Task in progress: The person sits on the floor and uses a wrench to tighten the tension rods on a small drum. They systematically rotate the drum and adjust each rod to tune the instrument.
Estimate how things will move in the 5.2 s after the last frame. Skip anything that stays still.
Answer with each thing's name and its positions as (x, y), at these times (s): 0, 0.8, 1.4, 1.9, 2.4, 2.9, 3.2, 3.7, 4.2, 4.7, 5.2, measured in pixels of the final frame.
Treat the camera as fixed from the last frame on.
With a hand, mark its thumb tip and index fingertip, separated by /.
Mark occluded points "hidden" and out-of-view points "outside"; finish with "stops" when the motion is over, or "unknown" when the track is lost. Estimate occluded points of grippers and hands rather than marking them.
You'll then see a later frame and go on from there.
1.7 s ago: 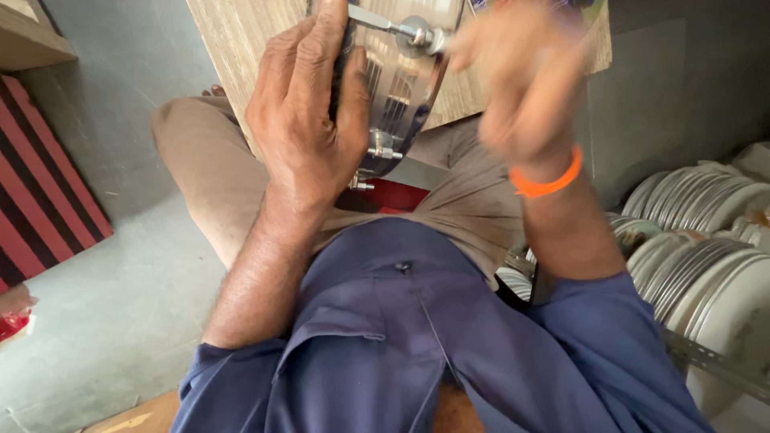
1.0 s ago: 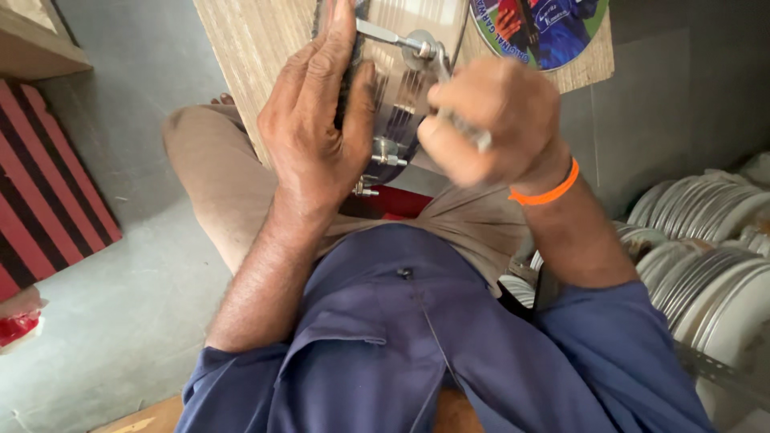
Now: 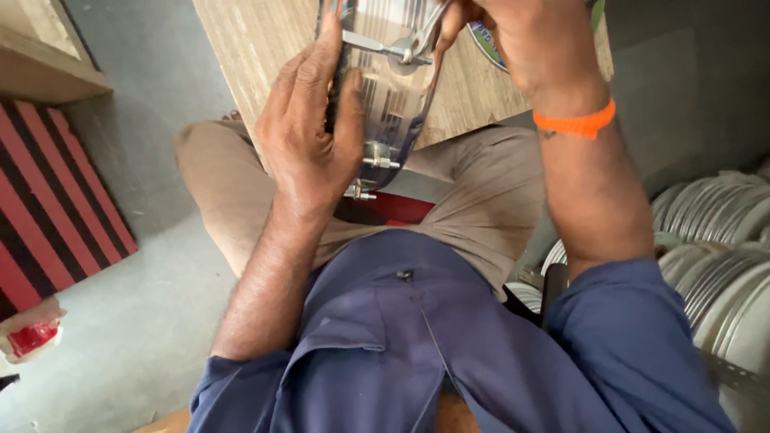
small chrome snare drum: (383, 78) (394, 86) (383, 89) (390, 90) (391, 94) (393, 89) (390, 85) (389, 87) (407, 90) (403, 79) (384, 86)
silver open-ended wrench: (433, 22) (492, 55) (482, 70) (465, 71) (460, 33) (452, 120) (460, 25) (457, 114) (517, 70) (497, 41) hidden
left hand: (348, 68)/(330, 21) (349, 155)/(330, 127) (354, 87)/(325, 68) (351, 86)/(337, 31) (361, 96)/(351, 45) (360, 99)/(353, 45) (357, 101)/(349, 45) (359, 109)/(348, 54) (371, 103)/(361, 51) (373, 100)/(362, 43) (352, 113)/(334, 79)
right hand: outside (495, 28)/(488, 29) (471, 54)/(481, 30) (461, 85)/(478, 80) outside (438, 135)/(443, 143) outside (451, 112)/(458, 104) (535, 58)/(540, 51) (488, 31)/(487, 22) (444, 12)/(446, 1)

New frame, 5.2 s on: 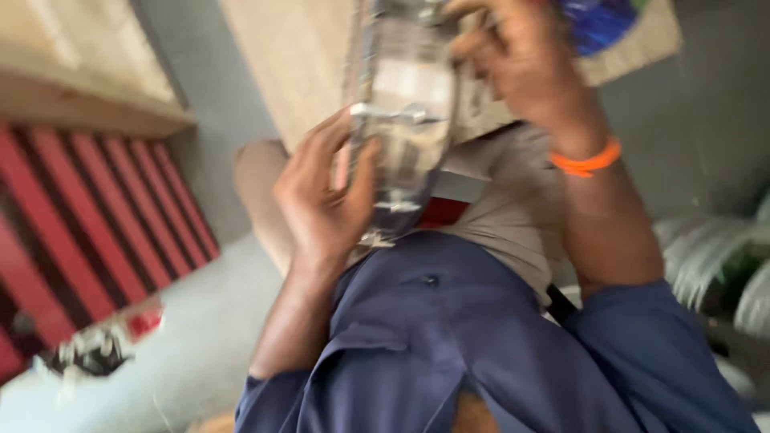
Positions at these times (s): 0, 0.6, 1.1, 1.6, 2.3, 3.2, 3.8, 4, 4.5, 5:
small chrome snare drum: (403, 114) (391, 78) (398, 71) (399, 71) (434, 67) (410, 55) (406, 55) (402, 63) (403, 63) (396, 67)
silver open-ended wrench: hidden hidden hidden (515, 76) (511, 35) (507, 85) outside outside (483, 72) (494, 8)
left hand: (371, 142)/(352, 114) (348, 110)/(337, 92) (353, 86)/(333, 27) (349, 92)/(336, 46) (393, 122)/(383, 72) (372, 85)/(356, 32) (369, 88)/(357, 29) (369, 87)/(360, 30) (375, 81)/(362, 19) (372, 89)/(359, 31)
right hand: (462, 37)/(466, 25) outside (383, 56)/(407, 24) (521, 69)/(516, 51) (492, 34)/(488, 15) (487, 101)/(501, 103) outside outside (469, 89)/(475, 86) outside

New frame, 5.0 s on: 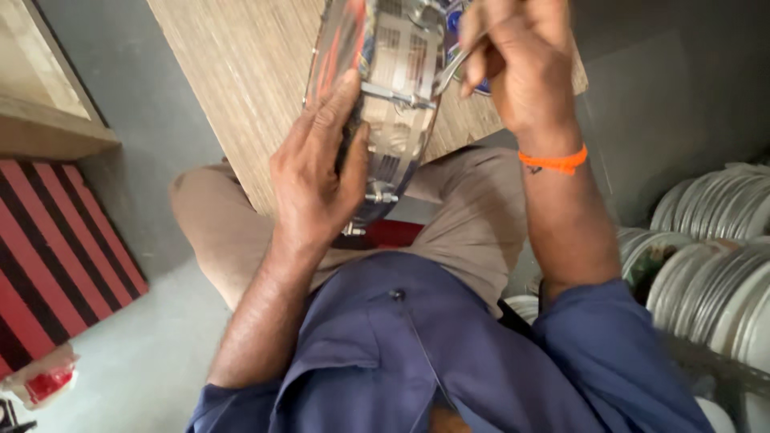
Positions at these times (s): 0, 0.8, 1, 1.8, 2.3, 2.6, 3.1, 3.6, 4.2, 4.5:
small chrome snare drum: (383, 106) (389, 108) (379, 102) (333, 77) (375, 26) (395, 79) (417, 80) (436, 58) (395, 64) (397, 73)
silver open-ended wrench: (466, 54) (473, 71) (468, 105) hidden hidden hidden hidden hidden hidden hidden
left hand: (359, 125)/(349, 74) (359, 143)/(352, 99) (350, 142)/(339, 96) outside outside (310, 33)/outside (396, 82)/(403, 16) (405, 74)/(392, 21) (346, 74)/(319, 24) (373, 76)/(329, 37)
right hand: outside (497, 24)/(478, 21) (459, 85)/(459, 60) (352, 135)/(350, 101) (376, 110)/(376, 69) (396, 132)/(398, 95) (398, 118)/(397, 100) outside (710, 164)/(682, 157) (537, 119)/(517, 122)

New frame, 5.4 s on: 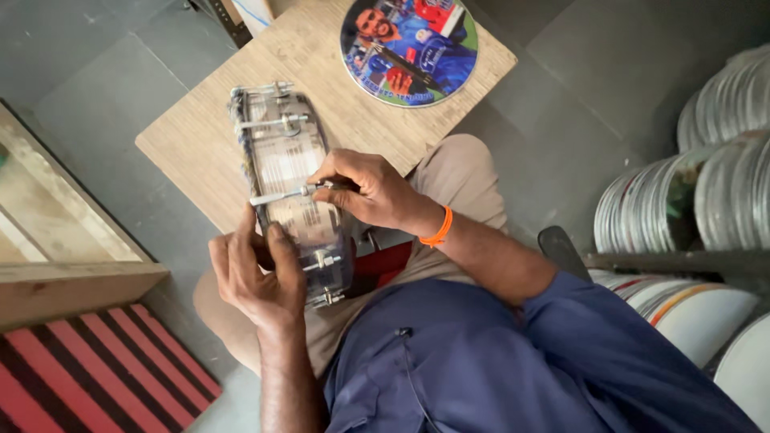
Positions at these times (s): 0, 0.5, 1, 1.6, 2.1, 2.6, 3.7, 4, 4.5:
small chrome snare drum: (292, 192) (288, 188) (277, 190) (272, 190) (277, 190) (285, 190) (290, 202) (295, 203) (287, 188)
silver open-ended wrench: (340, 186) (387, 123) (373, 163) (318, 193) (337, 176) (322, 133) hidden hidden hidden
left hand: (273, 228)/(248, 207) (284, 221)/(240, 193) (280, 218)/(235, 187) (280, 221)/(239, 191) (284, 220)/(247, 191) (290, 222)/(256, 191) (310, 273)/(283, 254) (306, 281)/(286, 271) (255, 219)/(227, 186)
right hand: (315, 200)/(313, 183) (374, 131)/(370, 141) (376, 157)/(380, 129) (322, 193)/(322, 195) (332, 169)/(334, 164) (315, 91)/(308, 90) (318, 181)/(319, 154) (309, 194)/(312, 175) (295, 200)/(281, 173)

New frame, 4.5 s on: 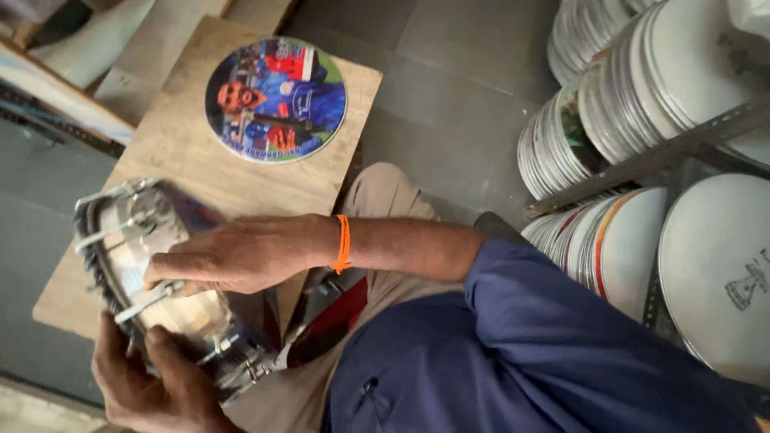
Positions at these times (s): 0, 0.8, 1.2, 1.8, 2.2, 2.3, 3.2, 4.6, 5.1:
small chrome snare drum: (174, 289) (157, 283) (153, 280) (152, 284) (153, 281) (152, 282) (172, 283) (137, 298) (125, 301)
silver open-ended wrench: hidden (202, 250) (187, 262) (185, 288) (145, 221) (144, 218) (170, 203) (148, 293) (138, 219)
left hand: (153, 336)/(107, 320) (165, 315)/(102, 308) (168, 312)/(103, 303) (162, 313)/(99, 304) (161, 310)/(99, 300) (157, 312)/(95, 303) (193, 326)/(136, 321) (136, 317)/(73, 318) (137, 320)/(70, 319)
right hand: (189, 296)/(156, 280) (194, 256)/(184, 250) (180, 263)/(170, 253) (190, 308)/(189, 310) (108, 198)/(113, 200) (127, 199)/(134, 204) (130, 204)/(148, 204) (165, 297)/(151, 302) (97, 180)/(88, 171)

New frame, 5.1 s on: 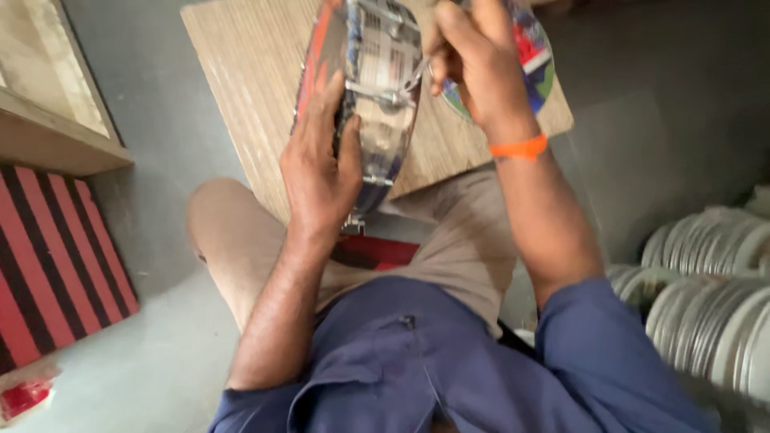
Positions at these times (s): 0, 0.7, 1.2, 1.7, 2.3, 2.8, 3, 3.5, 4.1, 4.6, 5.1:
small chrome snare drum: (367, 99) (367, 106) (368, 107) (365, 110) (374, 126) (373, 128) (366, 129) (351, 124) (357, 129) (344, 109) (313, 105)
silver open-ended wrench: (427, 60) (442, 74) (416, 116) (450, 114) (450, 120) hidden hidden hidden hidden (447, 129) (374, 145)
left hand: (352, 118)/(335, 70) (349, 120)/(331, 73) (348, 123)/(330, 77) (348, 131)/(335, 90) (350, 207)/(341, 181) (357, 217)/(337, 176) (346, 172)/(321, 116) (326, 150)/(303, 111) (330, 130)/(313, 123) (311, 115)/(296, 105) (250, 92)/(255, 79)
right hand: (453, 11)/outside (468, 57)/(460, 57) (421, 127)/(419, 129) (457, 107)/(454, 102) (451, 89)/(437, 90) (404, 136)/(410, 121) (378, 148)/(381, 139) (391, 148)/(392, 118) (401, 139)/(401, 111) (451, 115)/(438, 93) (361, 126)/(340, 83)

